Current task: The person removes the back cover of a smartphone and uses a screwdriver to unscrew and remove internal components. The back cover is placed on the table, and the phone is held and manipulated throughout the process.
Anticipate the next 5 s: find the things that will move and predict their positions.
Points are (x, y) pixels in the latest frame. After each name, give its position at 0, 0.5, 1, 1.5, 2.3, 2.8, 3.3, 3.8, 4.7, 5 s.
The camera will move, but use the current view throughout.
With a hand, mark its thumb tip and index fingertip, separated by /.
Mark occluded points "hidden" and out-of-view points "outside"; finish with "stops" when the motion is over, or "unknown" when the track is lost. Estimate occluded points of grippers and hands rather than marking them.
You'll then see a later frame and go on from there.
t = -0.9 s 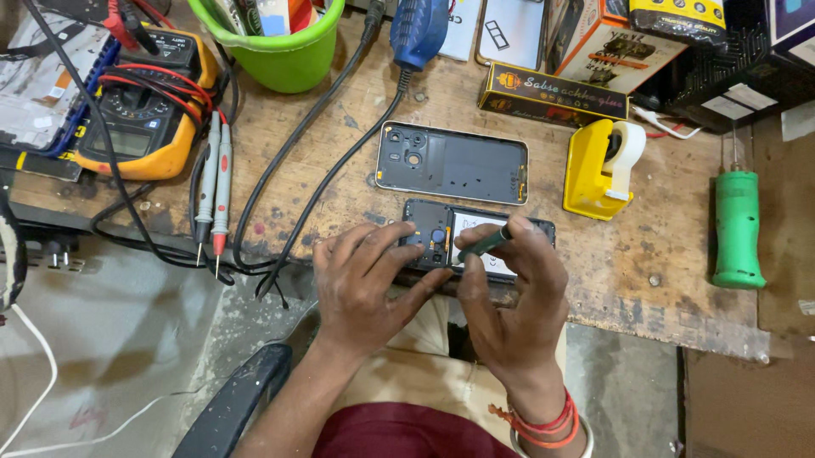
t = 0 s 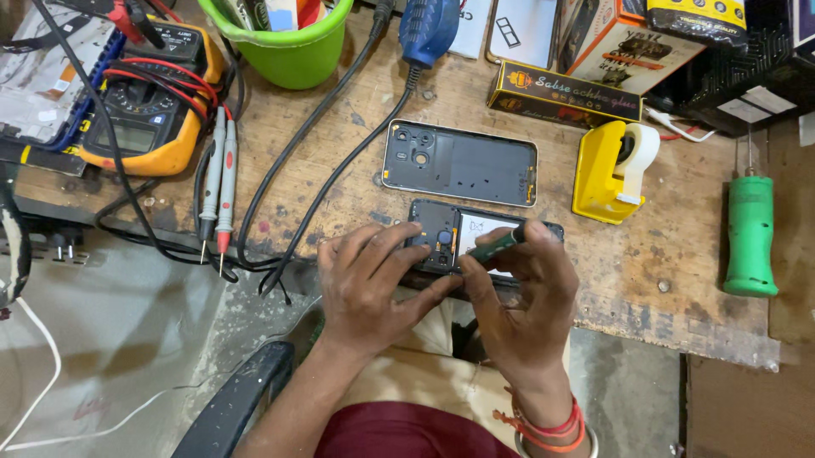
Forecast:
green precision screwdriver: (494, 246) (522, 249) (550, 241) (555, 241) (470, 255) (461, 247) (424, 252) (447, 238) (443, 245) (436, 237)
opened smartphone with white battery: (483, 244) (479, 243) (481, 241) (485, 240) (472, 239) (460, 240) (435, 241) (455, 243) (457, 246) (447, 237)
left hand: (451, 283)/(422, 255) (450, 287)/(438, 271) (458, 255)/(442, 246) (436, 177)/(445, 147) (415, 287)/(393, 244) (413, 278)/(391, 241) stops
right hand: (473, 266)/(539, 226) (502, 269)/(590, 234) (527, 252)/(620, 237) (529, 255)/(627, 239) (446, 273)/(511, 247) (444, 247)/(494, 254) (420, 280)/(436, 231) (417, 255)/(432, 204) (453, 246)/(470, 196) (407, 247)/(449, 222)

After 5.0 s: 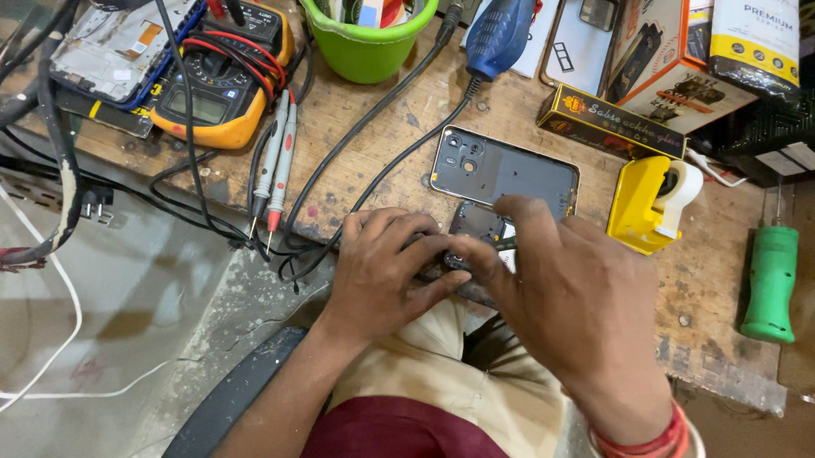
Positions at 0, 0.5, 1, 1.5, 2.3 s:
green precision screwdriver: (504, 244) (474, 246) (462, 239) (501, 237) (550, 232)
opened smartphone with white battery: (499, 246) (469, 247) (466, 251) (502, 256) (508, 254)
right hand: (476, 250)/(518, 232) (470, 258)/(506, 228) (470, 255)/(477, 209) (490, 244)/(529, 201) (523, 247)/(600, 215)

